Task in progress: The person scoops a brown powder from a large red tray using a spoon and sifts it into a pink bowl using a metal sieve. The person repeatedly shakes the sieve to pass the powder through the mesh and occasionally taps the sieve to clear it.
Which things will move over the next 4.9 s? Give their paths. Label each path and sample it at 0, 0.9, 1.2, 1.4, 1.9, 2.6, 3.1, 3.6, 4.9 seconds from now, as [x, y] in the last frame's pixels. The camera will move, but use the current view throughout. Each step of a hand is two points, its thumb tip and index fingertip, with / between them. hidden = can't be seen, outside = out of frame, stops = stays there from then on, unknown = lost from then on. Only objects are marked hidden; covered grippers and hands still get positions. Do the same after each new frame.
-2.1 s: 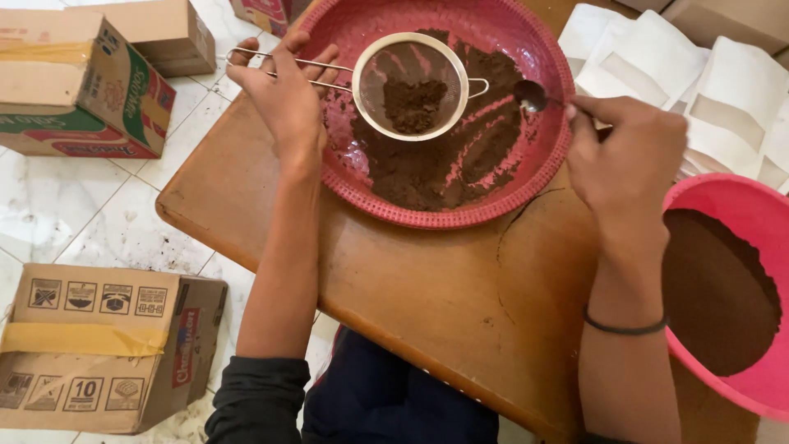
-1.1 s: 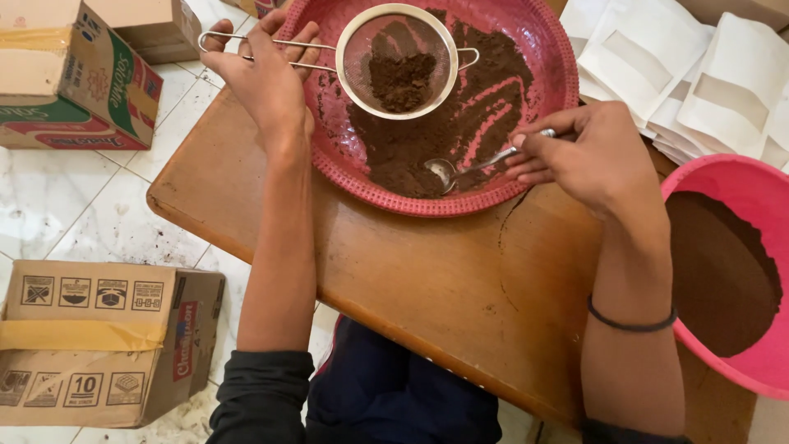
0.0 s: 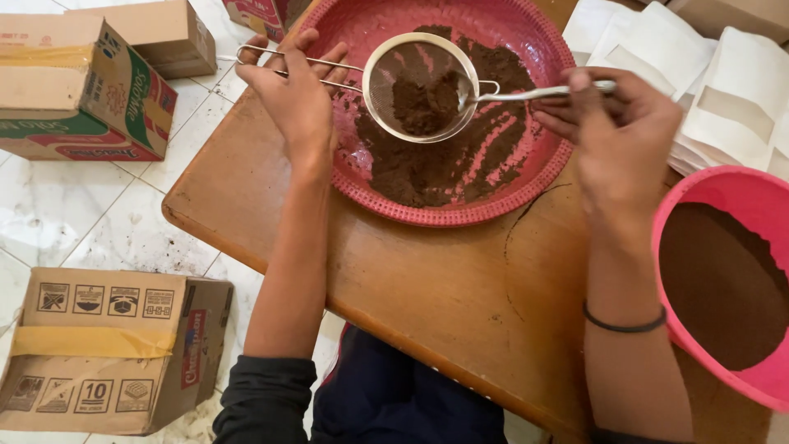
metal sieve: [420, 88] [414, 85] [418, 90] [416, 85] [418, 87] [411, 80] [421, 84] [510, 96] [617, 263]
metal spoon: [518, 96] [479, 80] [499, 121] [533, 144] [495, 169] stops
pink plastic bowl: [737, 284] [737, 284] [737, 284] [737, 284] [737, 284] [731, 278] [667, 274] stops
left hand: [293, 54]/[270, 43] [290, 50]/[267, 45] [295, 53]/[273, 48] [292, 53]/[271, 48] [301, 50]/[276, 55] [287, 61]/[265, 53] [310, 40]/[280, 44] outside [756, 180]/[774, 187]
right hand: [572, 74]/[561, 72] [519, 120]/[503, 108] [551, 175]/[544, 165] [584, 197]/[586, 185] [586, 243]/[602, 233] [593, 277]/[601, 255] [578, 308]/[586, 282] outside [752, 213]/[694, 190]

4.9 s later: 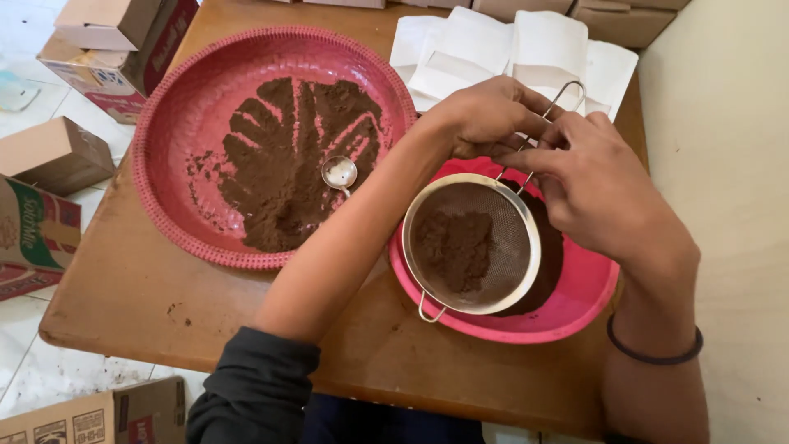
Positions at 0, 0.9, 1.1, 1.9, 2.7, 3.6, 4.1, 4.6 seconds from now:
metal sieve: [471, 243] [476, 257] [480, 253] [510, 232] [533, 233] [517, 208] [494, 191] [529, 184]
left hand: [548, 136]/[565, 138] [548, 145]/[569, 152] [547, 147]/[565, 156] [447, 135]/[452, 130] [442, 148]/[418, 184] [446, 201]/[429, 202] [411, 144]/[404, 180] [439, 5]/[451, 45]
right hand: [546, 167]/[497, 162] [535, 206]/[500, 183] [544, 207]/[505, 182] [577, 206]/[560, 185] [606, 220]/[608, 205] [602, 212]/[594, 194] [572, 237]/[584, 188] [613, 218]/[616, 181]

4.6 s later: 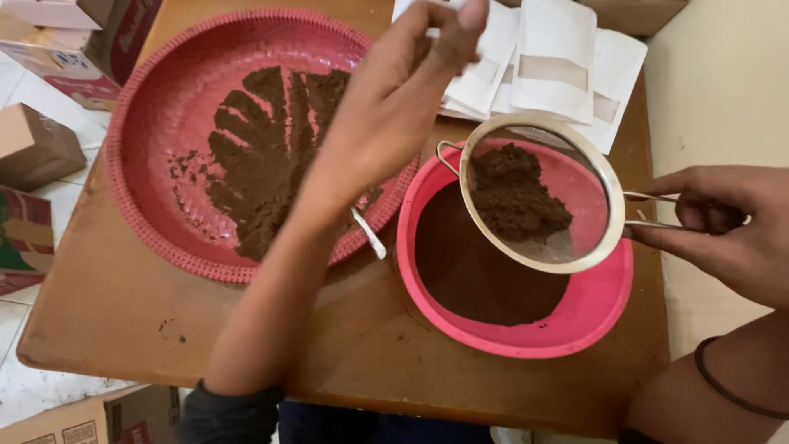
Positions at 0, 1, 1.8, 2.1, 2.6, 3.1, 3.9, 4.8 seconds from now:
metal sieve: [541, 192] [531, 186] [535, 188] [528, 196] [504, 195] [512, 189] [540, 176] [568, 172]
left hand: [472, 17]/[475, 56] [459, 49]/[469, 45] [455, 71]/[449, 139] [446, 68]/[436, 147] [419, 49]/[414, 138] [422, 56]/[419, 138] [463, 73]/[440, 138] [424, 188]/[430, 146]
right hand: [629, 231]/[633, 192] [622, 229]/[615, 181] [627, 231]/[620, 183] [621, 238]/[604, 184] [596, 238]/[581, 188] [602, 229]/[591, 180] [626, 217]/[618, 173] [655, 222]/[650, 174]

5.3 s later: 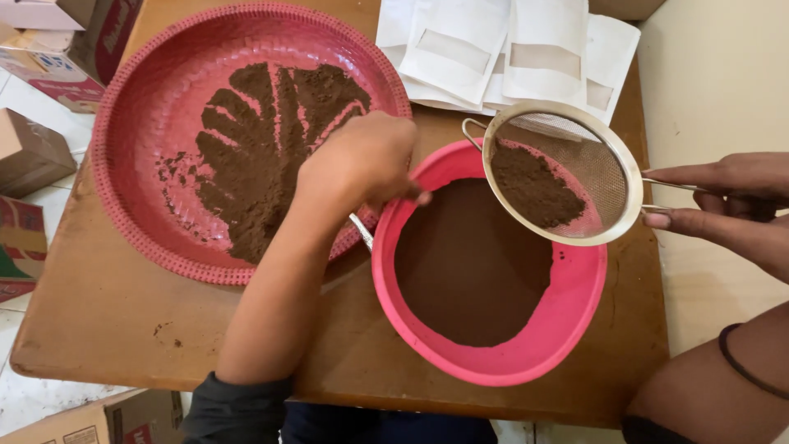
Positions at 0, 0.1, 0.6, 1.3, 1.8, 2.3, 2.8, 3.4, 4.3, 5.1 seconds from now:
metal sieve: [562, 173] [561, 175] [549, 182] [523, 198] [520, 194] [522, 182] [520, 189] [518, 179] [524, 171] [525, 188]
pink plastic bowl: [489, 261] [491, 262] [516, 256] stops
left hand: [417, 208]/[396, 191] [448, 181]/[415, 144] [458, 133]/[445, 85] [444, 73]/[445, 44] [414, 75]/[424, 79] [422, 70]/[427, 80] [423, 73]/[431, 85] [429, 73]/[435, 85] [443, 70]/[439, 85] [433, 77]/[437, 91]
right hand: [655, 220]/[646, 171] [655, 219]/[646, 170] [644, 226]/[632, 178] [615, 235]/[596, 183] [613, 233]/[594, 183] [615, 221]/[600, 174] [610, 227]/[589, 176] [607, 220]/[591, 172] [611, 214]/[598, 172] [616, 230]/[599, 180]

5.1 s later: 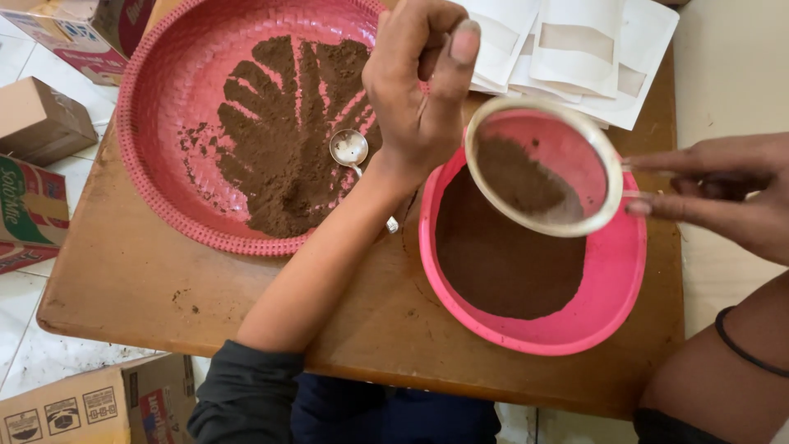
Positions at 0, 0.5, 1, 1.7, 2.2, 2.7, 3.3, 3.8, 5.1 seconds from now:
metal sieve: [544, 166] [538, 171] [528, 167] [533, 156] [537, 146] [541, 153] [554, 135] [560, 130] [551, 141]
left hand: [462, 31]/[463, 51] [479, 48]/[466, 73] [474, 38]/[467, 66] [485, 41]/[469, 72] [482, 23]/[463, 69] [486, 19]/[465, 66] [504, 20]/[473, 57] [513, 30]/[479, 60] [500, 19]/[463, 51]
right hand: [637, 211]/[621, 159] [632, 216]/[613, 163] [620, 211]/[607, 159] [622, 200]/[607, 151] [623, 195]/[611, 144] [631, 199]/[616, 153] [641, 188]/[636, 140] [643, 183]/[643, 140] [639, 193]/[634, 145]

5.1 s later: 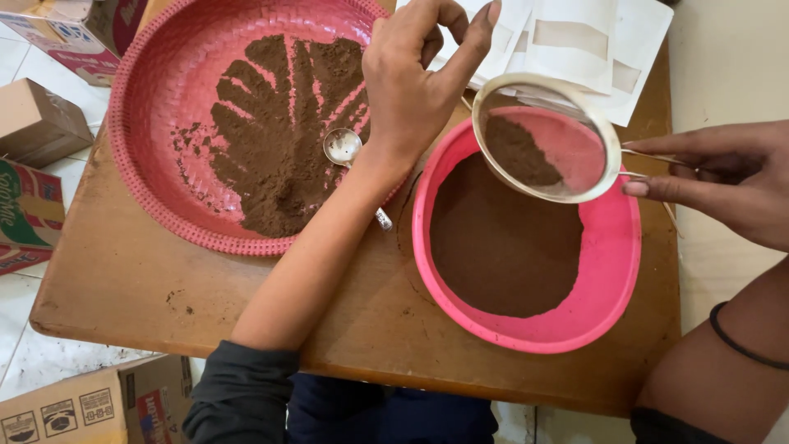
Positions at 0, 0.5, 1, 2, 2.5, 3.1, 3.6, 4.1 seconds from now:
metal sieve: [546, 138] [532, 150] [530, 153] [525, 163] [522, 158] [531, 157] [530, 147] [546, 119]
right hand: [635, 189]/[629, 141] [623, 197]/[606, 145] [622, 200]/[607, 151] [623, 211]/[602, 158] [619, 205]/[602, 152] [630, 206]/[615, 153] [623, 196]/[608, 145] [629, 175]/[626, 131]

